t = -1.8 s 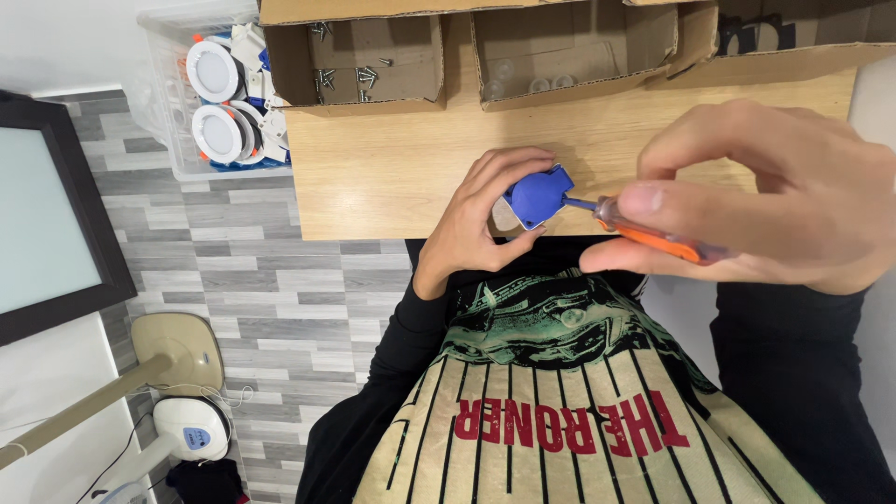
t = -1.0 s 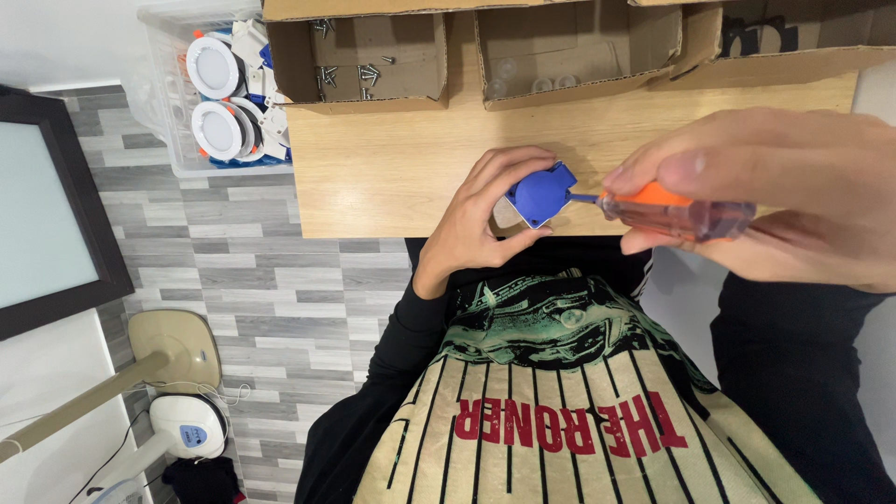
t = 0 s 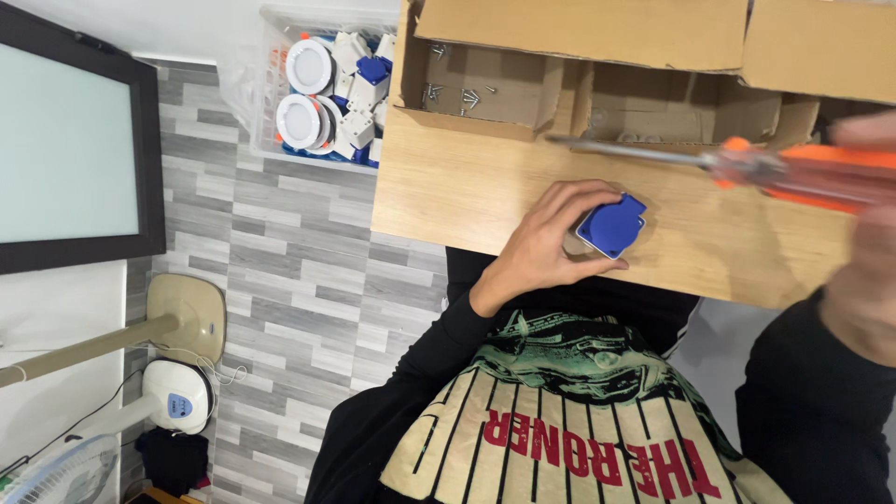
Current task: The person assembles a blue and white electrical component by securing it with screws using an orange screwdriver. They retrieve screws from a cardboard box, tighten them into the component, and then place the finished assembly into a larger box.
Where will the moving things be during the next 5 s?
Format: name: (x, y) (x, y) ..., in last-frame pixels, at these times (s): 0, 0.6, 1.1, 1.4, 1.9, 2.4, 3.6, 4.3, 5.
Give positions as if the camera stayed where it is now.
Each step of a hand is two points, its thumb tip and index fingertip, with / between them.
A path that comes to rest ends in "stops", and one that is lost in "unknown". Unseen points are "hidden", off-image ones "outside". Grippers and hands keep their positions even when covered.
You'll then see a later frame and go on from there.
orange-handled screwdriver: (763, 168) (592, 112) (603, 115) (601, 118) (587, 113) (622, 105) (711, 122) (722, 127) (758, 154)
small silver screw: hidden hidden hidden hidden hidden (490, 84) (513, 85) (513, 94) (533, 129)
left hand: (626, 271)/(617, 198) (628, 271)/(621, 201) (629, 272)/(622, 200) (628, 271)/(622, 198) (627, 271)/(620, 198) (629, 273)/(623, 200) (502, 87)/(508, 75) (520, 99)/(516, 83) (538, 141)/(534, 119)
right hand: (870, 199)/(839, 142) (612, 132)/(653, 95) (624, 131)/(671, 98) (626, 134)/(670, 97) (612, 129)/(635, 90) (665, 127)/(720, 95) (798, 141)/(853, 121) (813, 146)/(865, 125) (877, 174)/outside

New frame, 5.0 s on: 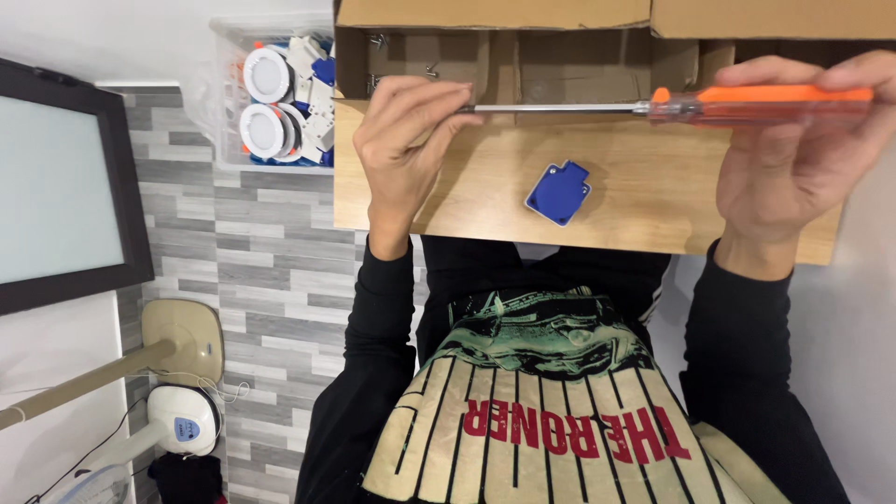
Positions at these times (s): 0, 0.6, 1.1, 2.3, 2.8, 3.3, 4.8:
blue and white electrical socket: (557, 193) (557, 193) (554, 203) (565, 207) stops
orange-handled screwdriver: (686, 106) (796, 208) (774, 205) (722, 200) (718, 231) (720, 220) (698, 216)
small silver screw: (463, 108) (559, 239) (595, 212) (595, 210) (597, 211) (597, 217) (597, 209)
left hand: (476, 120)/(467, 98) (565, 250)/(571, 170) (562, 229)/(576, 181) (577, 235)/(583, 182) stops
right hand: (798, 112)/(823, 84) outside/(838, 170) outside/(831, 152) (684, 203)/(787, 120) (744, 242)/(695, 201) (680, 243)/(736, 215) (657, 240)/(743, 209)

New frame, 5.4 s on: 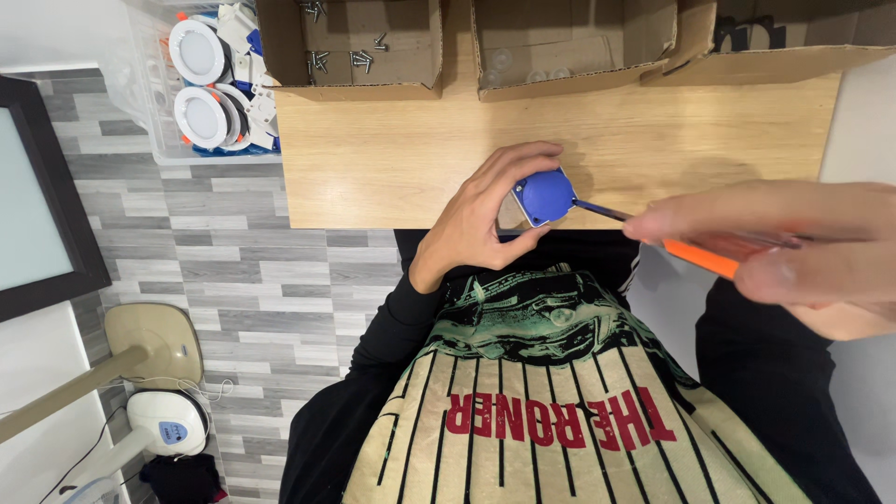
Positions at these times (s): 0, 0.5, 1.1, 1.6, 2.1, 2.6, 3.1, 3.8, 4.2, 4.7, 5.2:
orange-handled screwdriver: (675, 241) (674, 218) (675, 224) (678, 214) (672, 245) (659, 228) (661, 242) (663, 231) (668, 232) (658, 220) (680, 193)
small silver screw: (574, 202) (576, 201) (577, 200) (578, 202) (578, 200) (579, 202) (582, 200) (584, 193) (587, 189) (584, 188) (581, 179)
right hand: (746, 283)/(653, 214) (643, 240)/(727, 202) (697, 257)/(633, 168) (660, 250)/(733, 205) (686, 273)/(667, 248) (688, 230)/(702, 249) (685, 262)/(647, 226) (686, 266)/(648, 250) (705, 253)/(651, 214) (691, 200)/(680, 226) (641, 236)/(710, 197)

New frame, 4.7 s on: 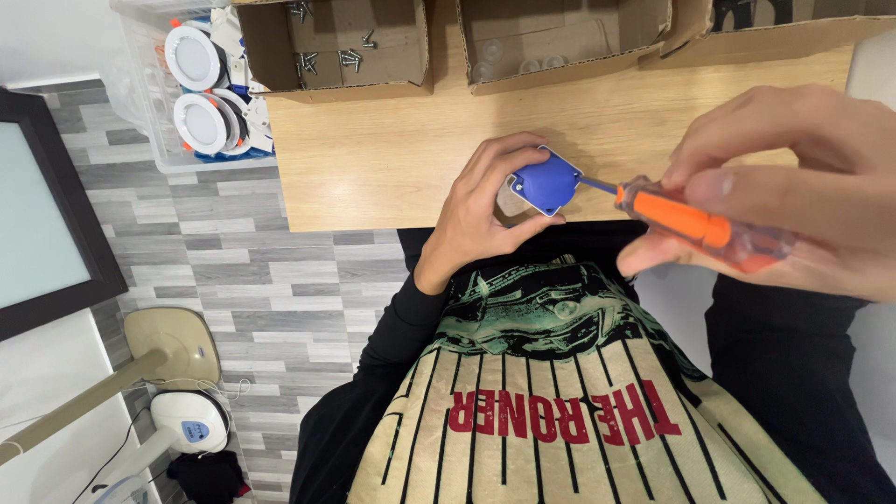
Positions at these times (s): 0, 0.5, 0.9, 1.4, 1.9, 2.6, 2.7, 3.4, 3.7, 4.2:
blue and white electrical socket: (543, 185) (540, 184) (558, 185) (564, 198) (564, 198) (549, 180) stops
orange-handled screwdriver: (655, 209) (677, 178) (736, 121) (468, 25) (483, 29) (711, 172) (704, 183) (712, 199) (707, 197) (701, 191)
small silver screw: (578, 178) (575, 168) (591, 171) (600, 182) (599, 183) (582, 171) stops
small silver screw: hidden hidden hidden hidden (365, 2) (463, 172) (469, 187) (485, 202) stops
left hand: (566, 222)/(546, 155) (568, 215)/(540, 154) (575, 214)/(553, 150) (583, 229)/(556, 162) (581, 234)/(555, 164) (429, 180)/(439, 133) (452, 192)/(462, 146) (479, 213)/(484, 200) (478, 211)/(480, 200) (491, 212)/(490, 200)
right hand: (688, 186)/(678, 214) (638, 226)/(709, 182) (748, 222)/(751, 180) (508, 67)/(526, 21) (514, 83)/(559, 35) (808, 188)/(842, 133) (788, 200)/(832, 154) (801, 207)/(826, 177) (799, 203)/(818, 170) (787, 195)/(811, 169)

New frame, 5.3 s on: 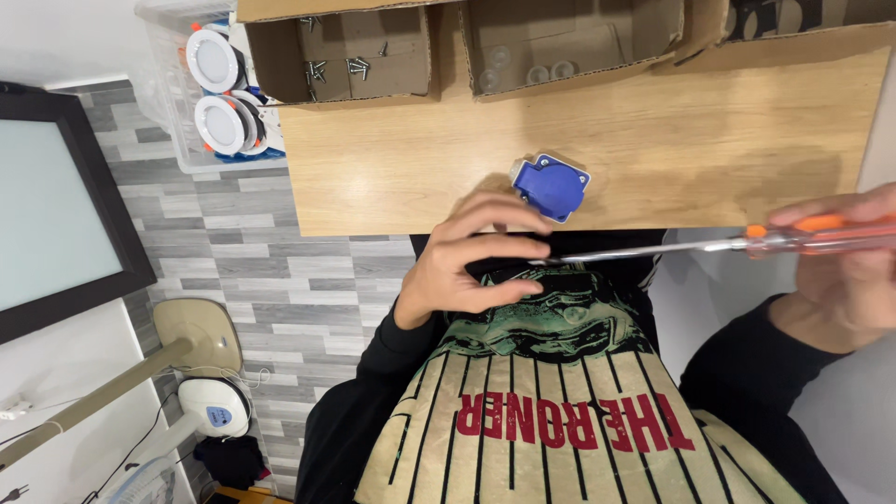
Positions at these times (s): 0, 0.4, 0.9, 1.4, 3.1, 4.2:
blue and white electrical socket: (550, 188) (552, 194) (555, 211) (561, 212) stops
orange-handled screwdriver: (777, 239) (825, 235) (817, 211) (760, 216) (737, 243) (717, 249)
small silver screw: (538, 262) (576, 239) (596, 206) (600, 208) stops
left hand: (541, 284)/(545, 253) (550, 226)/(582, 182) (592, 250)/(579, 176) stops
right hand: (862, 247)/(830, 216) outside/(854, 230) outside/(836, 176) (834, 248)/(791, 163) (750, 283)/(745, 148) (767, 288)/(683, 212)

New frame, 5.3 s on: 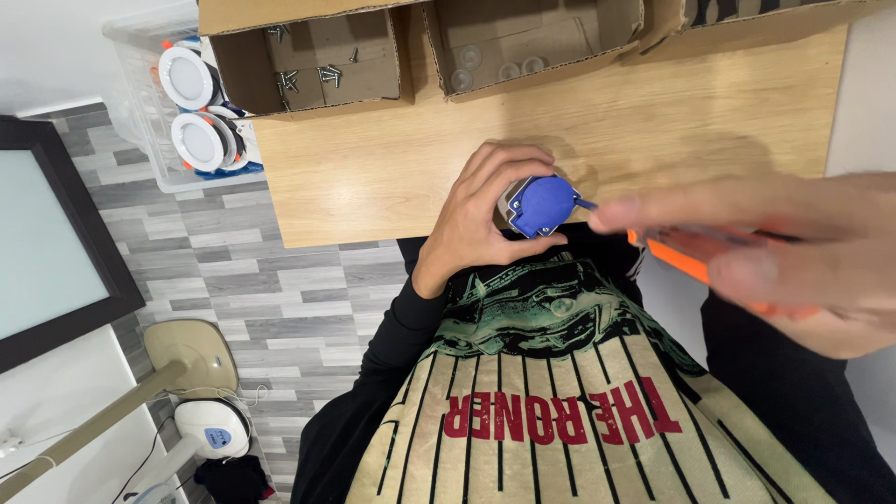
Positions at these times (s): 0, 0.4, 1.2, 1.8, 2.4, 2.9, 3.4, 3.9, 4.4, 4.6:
blue and white electrical socket: (538, 206) (538, 207) (540, 209) (546, 204) (539, 205) (535, 194) (521, 206) (523, 214) (513, 211) (515, 211)
orange-handled screwdriver: (665, 246) (656, 251) (735, 234) (750, 139) (686, 122) (585, 136) (578, 140) stops
small silver screw: (577, 200) (575, 201) (575, 201) (558, 188) (542, 176) hidden hidden hidden hidden hidden
left hand: (570, 244)/(554, 172) (569, 245)/(554, 173) (570, 246)/(558, 175) (582, 235)/(576, 210) (570, 237)/(558, 178) (548, 233)/(523, 164) (522, 244)/(527, 169) (507, 245)/(506, 173) (495, 238)/(519, 161) (519, 250)/(516, 168)
right hand: (707, 259)/(633, 207) (711, 288)/(643, 249) (816, 181)/(809, 226) (880, 130)/(887, 106) (766, 113)/(788, 98) (623, 147)/(639, 132) (620, 147)/(636, 136) stops

